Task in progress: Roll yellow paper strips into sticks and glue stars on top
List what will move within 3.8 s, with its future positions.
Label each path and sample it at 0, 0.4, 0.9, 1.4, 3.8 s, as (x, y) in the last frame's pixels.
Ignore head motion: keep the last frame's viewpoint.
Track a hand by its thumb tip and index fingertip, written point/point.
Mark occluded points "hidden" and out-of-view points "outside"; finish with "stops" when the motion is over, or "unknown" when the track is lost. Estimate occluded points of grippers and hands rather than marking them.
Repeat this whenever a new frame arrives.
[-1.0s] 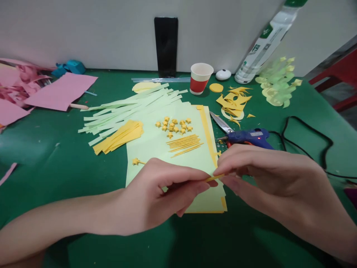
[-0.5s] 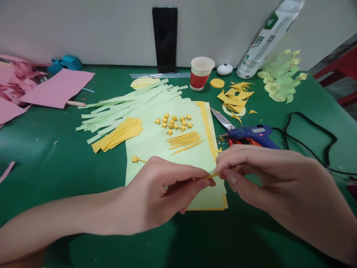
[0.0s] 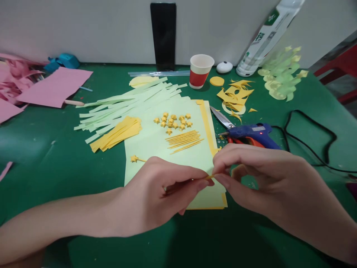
yellow rolled paper stick: (199, 180) (198, 178) (203, 179) (191, 180) (196, 175)
blue hot glue gun: (252, 132) (252, 132) (252, 132) (258, 135) (265, 153)
left hand: (203, 183)/(206, 206) (201, 180)/(209, 196) (204, 182)/(215, 194) (203, 176)/(209, 184) (195, 175)/(203, 187)
right hand: (215, 173)/(214, 183) (218, 171)/(217, 183) (230, 158)/(233, 174) (265, 150)/(265, 139) (247, 169)/(268, 172)

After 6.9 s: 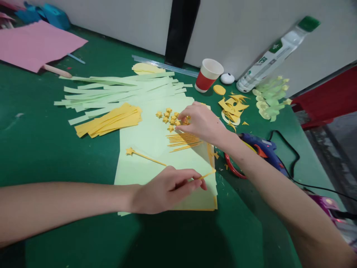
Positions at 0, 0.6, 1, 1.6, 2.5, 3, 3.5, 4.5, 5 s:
yellow rolled paper stick: (198, 179) (197, 177) (197, 176) (198, 176) (198, 176) (197, 175) (196, 175) (227, 196) (217, 212)
yellow paper star: (178, 122) (226, 137) (220, 148) (211, 156) (211, 158) (211, 159) (211, 159) (225, 158) (213, 173)
left hand: (199, 180)/(203, 194) (200, 179)/(202, 188) (198, 179)/(199, 184) (199, 178)/(197, 183) (199, 177)/(199, 184) (200, 176)/(198, 182) (200, 176)/(198, 183) (197, 166)/(207, 154) (206, 178)/(215, 166)
right hand: (178, 126)/(178, 124) (223, 144)/(228, 132) (222, 152)/(223, 145) (212, 162)/(210, 151) (211, 166)/(211, 154) (211, 166)/(210, 154) (210, 166)/(210, 153) (227, 159)/(218, 150) (217, 176)/(208, 168)

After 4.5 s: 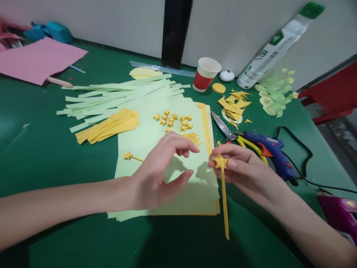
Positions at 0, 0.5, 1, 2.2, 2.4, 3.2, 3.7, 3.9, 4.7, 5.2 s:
yellow rolled paper stick: (225, 202) (215, 219) (194, 177) (150, 152) stops
yellow paper star: (220, 162) (208, 177) (181, 153) (135, 146) stops
left hand: (192, 170)/(201, 158) (202, 183)/(212, 170) (180, 160)/(179, 151) (103, 130)/(112, 140) (106, 130)/(114, 140) (202, 254)/(189, 256) (200, 254)/(188, 250) (200, 251)/(190, 248) (212, 200)/(211, 201) (204, 191)/(206, 211)
right hand: (223, 162)/(214, 152) (213, 180)/(204, 171) (216, 158)/(208, 152) (152, 150)/(152, 155) (148, 151)/(150, 156) (176, 124)/(171, 125) (183, 137)/(182, 140) (179, 139)/(182, 138) (207, 187)/(208, 187) (218, 176)/(214, 177)

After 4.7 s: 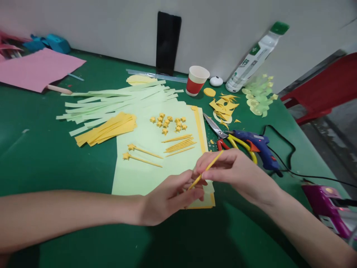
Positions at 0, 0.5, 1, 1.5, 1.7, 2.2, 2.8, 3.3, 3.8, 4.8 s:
yellow rolled paper stick: (205, 170) (203, 174) (204, 179) (201, 177) (202, 174) (198, 178) (198, 180) (198, 179) (199, 182) (196, 179)
left hand: (204, 189)/(204, 192) (197, 182)/(200, 201) (199, 185)/(201, 204) (197, 176)/(205, 204) (197, 178)/(204, 202) (197, 179)/(197, 197) (198, 179)/(198, 197) (197, 179)/(198, 198) (199, 181)/(197, 199) (200, 179)/(191, 197)
right hand: (199, 177)/(200, 177) (208, 167)/(205, 169) (219, 167)/(220, 175) (214, 159)/(215, 166) (213, 158)/(215, 164) (208, 168)/(205, 174) (209, 171)/(208, 179) (211, 173)/(210, 181) (226, 163)/(225, 166) unknown

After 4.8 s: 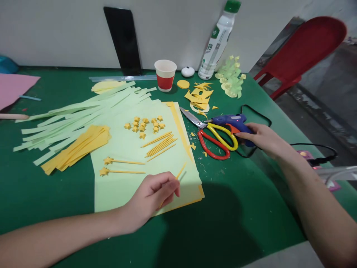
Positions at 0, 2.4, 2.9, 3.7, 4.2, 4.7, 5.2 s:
yellow paper star: (142, 129) (142, 129) (142, 129) (142, 129) (142, 129) (139, 130) (175, 135)
left hand: (179, 178)/(174, 198) (179, 175)/(181, 190) (179, 176)/(182, 191) (175, 181)/(173, 197) (177, 183)/(174, 200) (177, 183)/(176, 201) (175, 182)/(172, 200)

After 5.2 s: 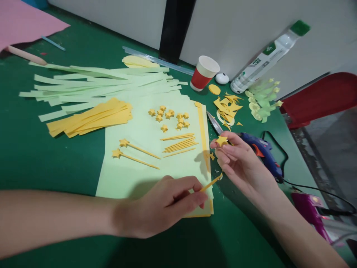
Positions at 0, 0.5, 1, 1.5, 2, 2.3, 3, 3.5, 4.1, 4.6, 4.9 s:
yellow rolled paper stick: (204, 189) (202, 183) (203, 181) (202, 183) (201, 184) (201, 183) (198, 181) (200, 184) stops
yellow paper star: (221, 141) (222, 153) (218, 164) (218, 167) (218, 168) (218, 167) (215, 165) (217, 167) (216, 169) stops
left hand: (206, 193)/(194, 211) (204, 189)/(191, 202) (204, 188)/(189, 198) (203, 191)/(190, 200) (203, 190)/(189, 201) (204, 189)/(189, 199) (203, 186)/(192, 198) (204, 188)/(198, 192) (203, 187)/(192, 200) (202, 188)/(185, 199) (202, 190)/(187, 201)
right hand: (222, 146)/(222, 137) (224, 156)/(222, 145) (221, 167)/(218, 158) (220, 171)/(217, 163) (220, 171)/(217, 162) (221, 172)/(218, 163) (222, 170)/(216, 160) (224, 169)/(217, 159) (222, 170)/(216, 163) (217, 173)/(212, 165) (216, 173)/(212, 166)

